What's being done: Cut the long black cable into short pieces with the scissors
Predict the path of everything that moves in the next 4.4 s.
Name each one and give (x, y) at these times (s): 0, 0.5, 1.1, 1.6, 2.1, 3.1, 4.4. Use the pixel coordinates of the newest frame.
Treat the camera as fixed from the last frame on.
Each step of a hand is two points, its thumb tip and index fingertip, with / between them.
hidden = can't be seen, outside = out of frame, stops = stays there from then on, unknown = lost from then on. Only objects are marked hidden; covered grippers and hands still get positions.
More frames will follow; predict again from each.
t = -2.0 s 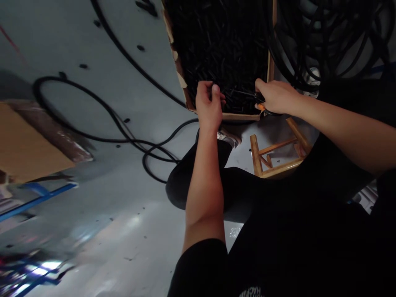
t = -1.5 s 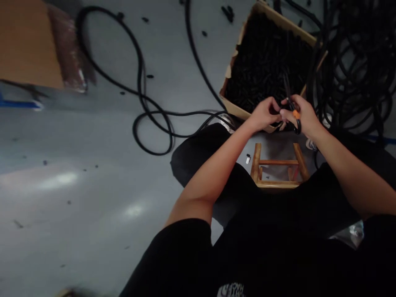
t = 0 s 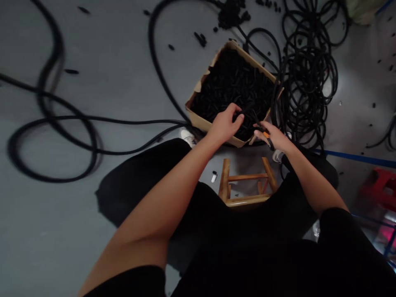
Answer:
long black cable: (114, 121) (133, 121) (129, 118) (137, 119) (136, 121) (132, 119) (127, 123)
left hand: (241, 117)/(241, 113) (245, 122)/(245, 117) (245, 122)/(244, 122) (250, 121)/(243, 132) (242, 113)/(233, 111) (251, 121)/(244, 123) (246, 119)/(241, 115)
right hand: (250, 133)/(253, 129) (248, 129)/(252, 129) (246, 130)/(259, 128) stops

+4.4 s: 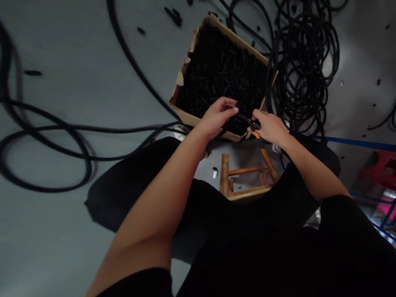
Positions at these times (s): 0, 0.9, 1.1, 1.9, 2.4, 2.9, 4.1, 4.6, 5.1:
left hand: (238, 112)/(232, 107) (241, 110)/(237, 119) (238, 113)/(236, 120) (233, 105)/(227, 105) (239, 111)/(233, 110) (241, 105)/(238, 118) (242, 113)/(236, 112) (241, 109)/(232, 114) (244, 118)/(237, 118)
right hand: (250, 128)/(251, 121) (239, 128)/(254, 122) (240, 130)/(254, 122) (250, 127)/(252, 121) (244, 128)/(252, 124) (238, 127)/(252, 122) (242, 125)/(251, 123) (240, 127)/(253, 123) (240, 128)/(253, 124)

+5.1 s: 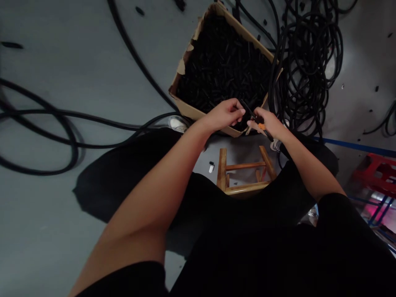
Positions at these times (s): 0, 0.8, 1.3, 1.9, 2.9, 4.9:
long black cable: (98, 120) (98, 114) (101, 113) (102, 122) (106, 116) (107, 120)
left hand: (246, 113)/(240, 113) (241, 107)/(236, 103) (246, 109)/(242, 110) (247, 104)/(243, 115) (238, 102)/(233, 100) (242, 104)/(236, 106)
right hand: (243, 123)/(255, 120) (251, 124)/(250, 116) unknown

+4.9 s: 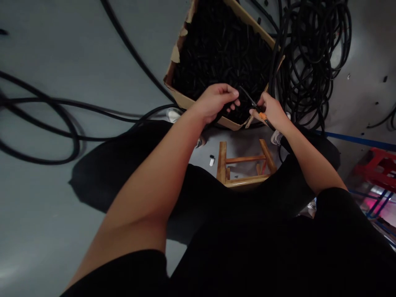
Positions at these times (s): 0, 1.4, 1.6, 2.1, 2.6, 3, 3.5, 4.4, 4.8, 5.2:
long black cable: (96, 109) (94, 111) (93, 111) (98, 102) (102, 106) (100, 108) (94, 110) (100, 99) (99, 102) (100, 103)
left hand: (240, 94)/(234, 96) (247, 96)/(237, 102) (242, 93)/(237, 100) (242, 96)/(237, 91) (249, 103)/(240, 100) (247, 95)/(236, 98) (250, 104)/(240, 105) (243, 102)/(236, 97) (234, 89)/(229, 87) (242, 93)/(234, 90)
right hand: (250, 112)/(255, 106) (243, 112)/(252, 106) (250, 113)/(256, 107) (253, 118)/(252, 108) (242, 113)/(253, 107) (240, 112)/(254, 106) (243, 117)/(255, 109) (245, 112)/(255, 107) (252, 117)/(253, 108) (249, 114)/(253, 108)

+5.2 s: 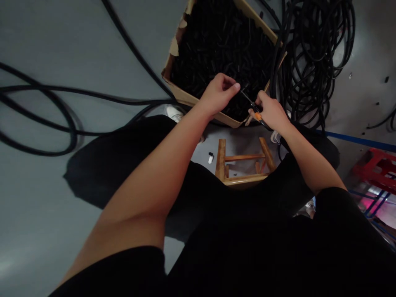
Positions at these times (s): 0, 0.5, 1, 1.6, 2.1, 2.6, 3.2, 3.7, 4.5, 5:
long black cable: (94, 95) (100, 97) (98, 104) (99, 92) (100, 96) (102, 100) (101, 105) (107, 93) (103, 98) (105, 99)
left hand: (242, 89)/(235, 86) (249, 102)/(243, 100) (241, 96)/(238, 101) (242, 93)/(235, 91) (246, 88)/(234, 90) (249, 98)/(240, 97) (244, 96)/(238, 102) (242, 102)/(236, 98) (244, 82)/(234, 83) (248, 97)/(239, 97)
right hand: (250, 111)/(253, 106) (240, 108)/(254, 104) (247, 114)/(255, 107) (246, 109)/(255, 105) (250, 113)/(249, 104) unknown

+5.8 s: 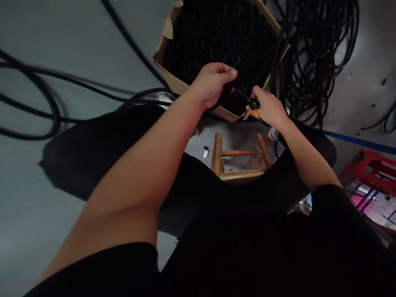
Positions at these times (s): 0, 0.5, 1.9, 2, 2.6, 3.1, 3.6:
long black cable: (84, 85) (89, 82) (90, 75) (90, 81) (87, 85) (85, 80) (92, 79)
left hand: (246, 70)/(235, 75) (245, 88)/(239, 88) (241, 86)/(235, 85) (245, 92)/(238, 88) (242, 90)/(238, 92) (244, 96)/(241, 95) (242, 95)/(235, 89)
right hand: (249, 108)/(249, 99) (242, 101)/(252, 98) (246, 106)/(252, 102) (242, 105)/(251, 102) (240, 104)/(254, 101) (244, 106)/(254, 103) (241, 104)/(251, 102)

